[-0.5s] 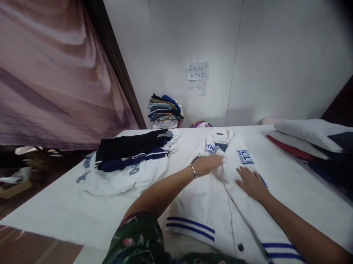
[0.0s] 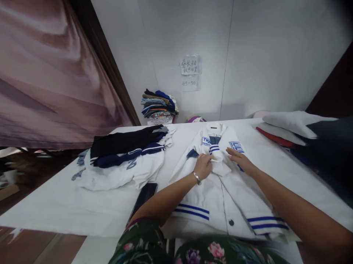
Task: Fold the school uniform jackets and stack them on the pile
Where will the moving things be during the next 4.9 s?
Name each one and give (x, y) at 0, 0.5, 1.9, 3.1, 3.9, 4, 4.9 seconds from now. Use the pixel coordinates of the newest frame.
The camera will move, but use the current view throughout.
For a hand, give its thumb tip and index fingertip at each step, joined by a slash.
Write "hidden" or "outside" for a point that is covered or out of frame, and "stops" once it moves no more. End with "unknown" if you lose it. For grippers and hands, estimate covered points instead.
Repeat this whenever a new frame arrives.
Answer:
white school jacket with blue stripes: (221, 175) (221, 175) (231, 169) (228, 168) (228, 167) (228, 165) (228, 169)
left hand: (208, 165)/(216, 160) (210, 163)/(213, 166) (231, 183)/(232, 180) (206, 164)/(209, 165) (209, 171)/(207, 161) (210, 171)/(210, 163) (208, 172)/(201, 165)
right hand: (231, 158)/(228, 149) (224, 165)/(218, 155) unknown

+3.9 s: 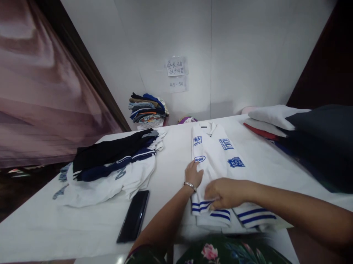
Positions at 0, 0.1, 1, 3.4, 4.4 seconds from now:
white school jacket with blue stripes: (218, 165) (218, 163) (219, 167) (221, 174) (225, 174)
left hand: (201, 171)/(199, 161) (202, 171)/(201, 162) (200, 172)/(193, 166) (185, 160)/(189, 152) (173, 171)/(176, 163)
right hand: (211, 209)/(205, 205) (203, 185)/(195, 178) (233, 155)/(234, 148) (321, 186)/(328, 176) (240, 168)/(233, 160)

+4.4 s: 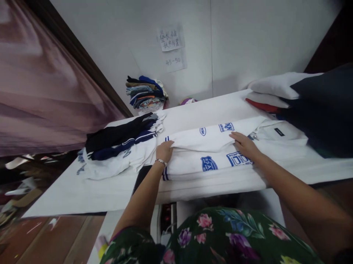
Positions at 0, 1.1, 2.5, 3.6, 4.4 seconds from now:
left hand: (173, 148)/(175, 141) (165, 137)/(167, 130) (176, 152)/(179, 153) (197, 150)/(195, 141) (197, 149)/(196, 141)
right hand: (236, 142)/(230, 135) (238, 138)/(234, 136) (233, 146)/(226, 144) (233, 123)/(236, 118) (252, 125)/(258, 123)

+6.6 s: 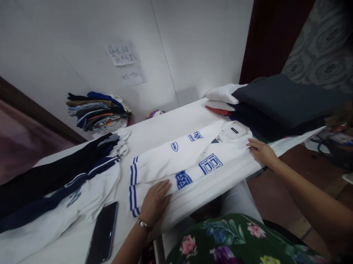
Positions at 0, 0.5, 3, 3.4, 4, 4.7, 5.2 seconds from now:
left hand: (168, 194)/(172, 185) (158, 197)/(168, 186) (133, 160)/(122, 155) (125, 163)/(120, 163) unknown
right hand: (251, 147)/(246, 146) (203, 161)/(196, 152) (199, 157)/(193, 156) (198, 158)/(193, 156) (198, 158)/(191, 157) (201, 136)/(204, 131) (208, 135)/(212, 130)

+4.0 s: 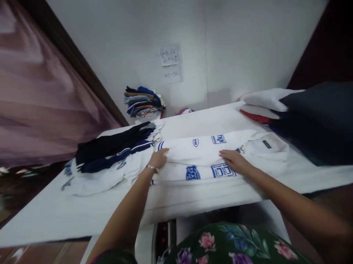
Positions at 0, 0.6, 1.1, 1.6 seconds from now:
right hand: (225, 159)/(218, 156) (231, 139)/(235, 134) (240, 139)/(244, 135) (212, 147)/(211, 139)

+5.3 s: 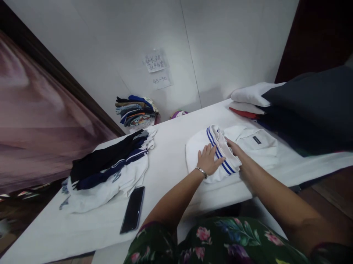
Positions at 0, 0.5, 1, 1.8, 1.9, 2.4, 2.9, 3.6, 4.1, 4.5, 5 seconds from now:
white school jacket with blue stripes: (226, 153) (227, 152) (227, 153) (212, 157) stops

